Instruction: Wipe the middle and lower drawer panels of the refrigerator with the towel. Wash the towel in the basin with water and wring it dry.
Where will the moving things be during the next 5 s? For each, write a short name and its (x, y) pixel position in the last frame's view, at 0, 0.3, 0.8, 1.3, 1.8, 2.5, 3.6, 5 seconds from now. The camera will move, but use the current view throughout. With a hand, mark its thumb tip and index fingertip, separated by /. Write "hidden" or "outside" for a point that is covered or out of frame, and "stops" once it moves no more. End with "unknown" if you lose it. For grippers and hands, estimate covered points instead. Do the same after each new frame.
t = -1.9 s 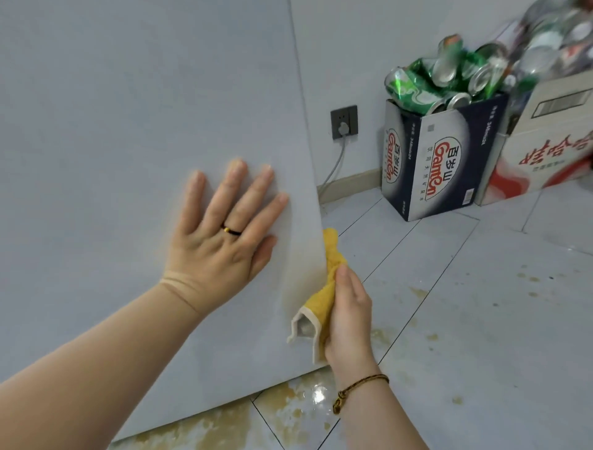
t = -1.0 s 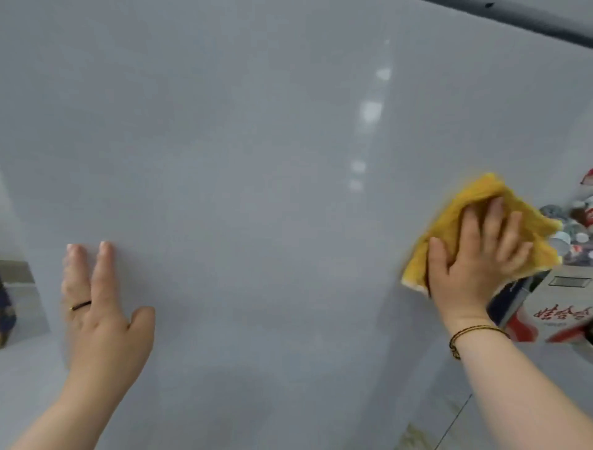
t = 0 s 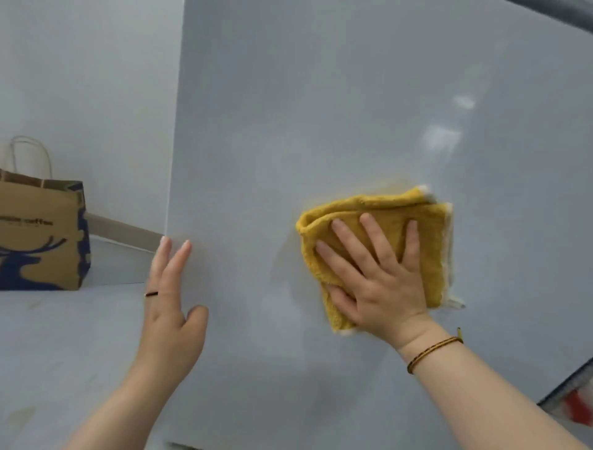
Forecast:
yellow towel with white trim: (378, 255) (313, 228) (229, 189) (174, 384) outside hidden hidden hidden
left hand: (197, 294)/(193, 233) (155, 303)/(170, 248) (132, 303)/(153, 258) (67, 317)/(94, 277) outside unknown
right hand: (324, 266)/(319, 227) (248, 234)/(258, 192) (176, 214)/(163, 167) (142, 389)/(124, 379) outside unknown

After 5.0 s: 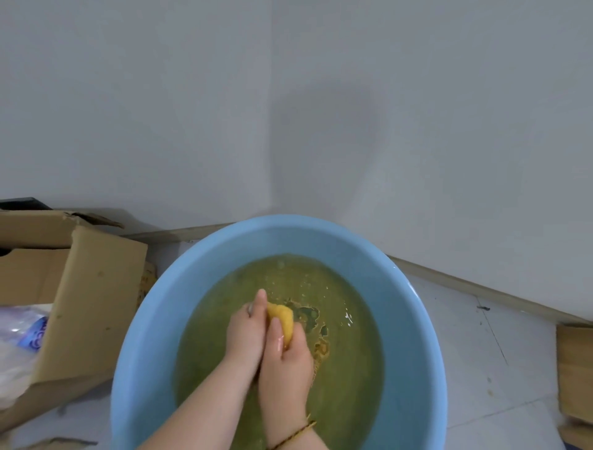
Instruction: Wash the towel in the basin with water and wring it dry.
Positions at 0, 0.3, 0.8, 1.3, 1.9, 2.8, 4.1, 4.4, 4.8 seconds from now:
yellow towel with white trim: (280, 323) (281, 344) (276, 356) (268, 335) (290, 391) (278, 357) (280, 385) (299, 375) (291, 360)
left hand: (262, 284)/(273, 320) (271, 308)/(262, 312) (261, 325)/(257, 328) (254, 295)/(267, 308) (321, 399)/(323, 364) (293, 306)/(293, 329) (296, 379)/(305, 369) (271, 398)/(278, 368) (272, 322)/(287, 323)
right hand: (277, 314)/(274, 337) (307, 308)/(307, 331) (303, 330)/(298, 328) (254, 389)/(300, 323) (309, 353)/(308, 341) (302, 354)/(289, 345) (321, 323)/(307, 330) (316, 375)/(308, 361) (272, 385)/(287, 376)

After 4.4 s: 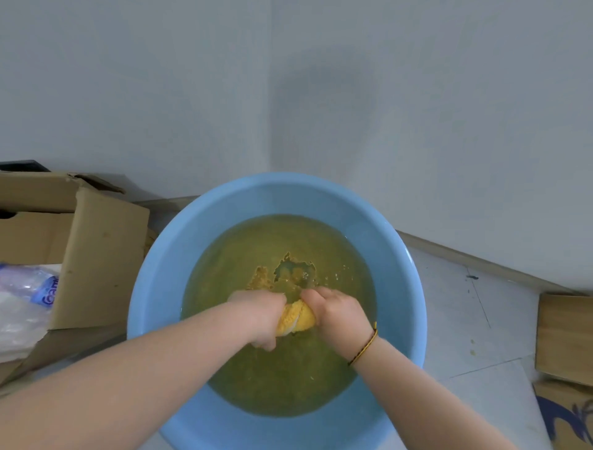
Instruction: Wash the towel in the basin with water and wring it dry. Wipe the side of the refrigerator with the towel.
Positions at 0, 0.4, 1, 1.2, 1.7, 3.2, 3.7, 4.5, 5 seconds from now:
yellow towel with white trim: (295, 317) (288, 300) (327, 283) (432, 287) hidden hidden hidden hidden hidden
left hand: (269, 334)/(276, 311) (270, 268)/(284, 270) (297, 300)/(286, 247) (451, 290)/(440, 262) unknown
right hand: (310, 318)/(303, 305) (270, 318)/(283, 312) (333, 313)/(342, 312) (393, 330)/(422, 302) unknown

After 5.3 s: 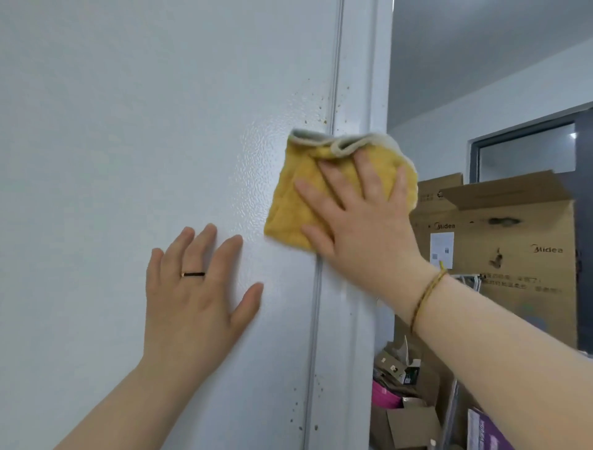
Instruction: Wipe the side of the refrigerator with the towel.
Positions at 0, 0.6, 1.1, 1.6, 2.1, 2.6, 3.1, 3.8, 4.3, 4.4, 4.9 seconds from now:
yellow towel with white trim: (338, 190) (344, 90) (352, 4) (354, 2) outside (359, 108) (357, 161) (347, 293) (351, 362) (346, 436) (339, 422)
left hand: (254, 277)/(228, 237) (251, 271)/(222, 213) (248, 256)/(218, 220) (251, 259)/(228, 198) (252, 261)/(230, 197) (246, 257)/(222, 208) (249, 261)/(218, 213) (248, 385)/(217, 337) (235, 405)/(220, 349) (230, 407)/(219, 351) (230, 419)/(219, 357)
right hand: (302, 221)/(304, 187) (308, 112)/(308, 73) (316, 24)/outside (309, 13)/outside outside (338, 132)/(345, 120) (340, 188)/(342, 168) (328, 321)/(328, 298) (321, 384)/(321, 360) outside/(305, 444) outside/(280, 397)

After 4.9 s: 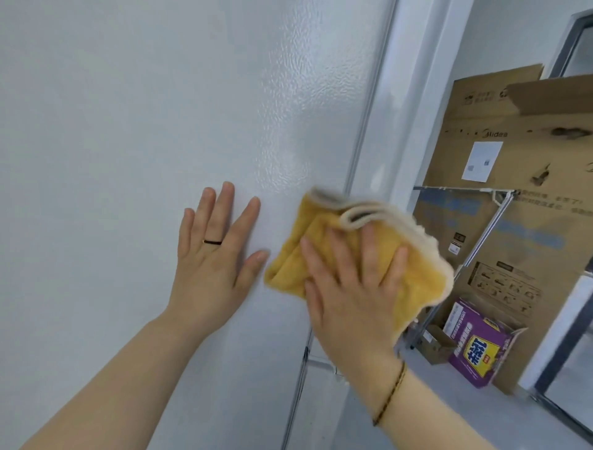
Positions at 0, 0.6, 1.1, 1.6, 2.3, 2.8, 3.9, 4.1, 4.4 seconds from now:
yellow towel with white trim: (359, 260) (326, 307) (375, 268) (368, 259) (277, 291) (284, 279) (200, 192) (202, 201) (226, 228)
left hand: (266, 240)/(254, 195) (252, 269)/(248, 228) (259, 279)/(248, 231) (253, 277)/(248, 231) (214, 302)/(205, 248) (208, 306)/(204, 254) (96, 299)/(98, 262) (100, 300)/(97, 261) (104, 305)/(100, 263)
right hand: (310, 277)/(309, 235) (301, 329)/(281, 293) (332, 281)/(339, 266) (330, 267)/(339, 253) (245, 308)/(242, 271) (255, 294)/(252, 254) (176, 228)/(167, 184) (171, 234)/(166, 189) (207, 261)/(184, 221)

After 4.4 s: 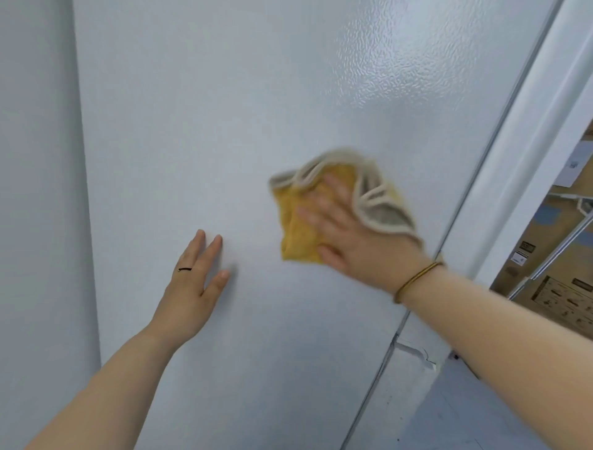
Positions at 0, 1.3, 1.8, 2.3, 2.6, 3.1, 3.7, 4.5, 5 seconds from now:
yellow towel with white trim: (338, 209) (438, 344) (423, 378) (423, 360) (420, 376) (415, 396) (414, 400) (363, 438) (355, 439)
left hand: (226, 266)/(221, 230) (351, 352)/(348, 308) (348, 400)/(345, 356) (329, 432)/(328, 398) (316, 432)/(313, 398) (302, 427)/(294, 393) (299, 430)/(295, 405) (291, 424)/(291, 410) (289, 421)/(292, 406)
right hand: (318, 237)/(301, 199) (418, 344)/(409, 329) (410, 378)/(393, 359) (397, 369)/(388, 351) (394, 385)/(389, 358) (382, 403)/(383, 373) (387, 398)/(392, 380) (334, 443)/(335, 421) outside/(327, 424)

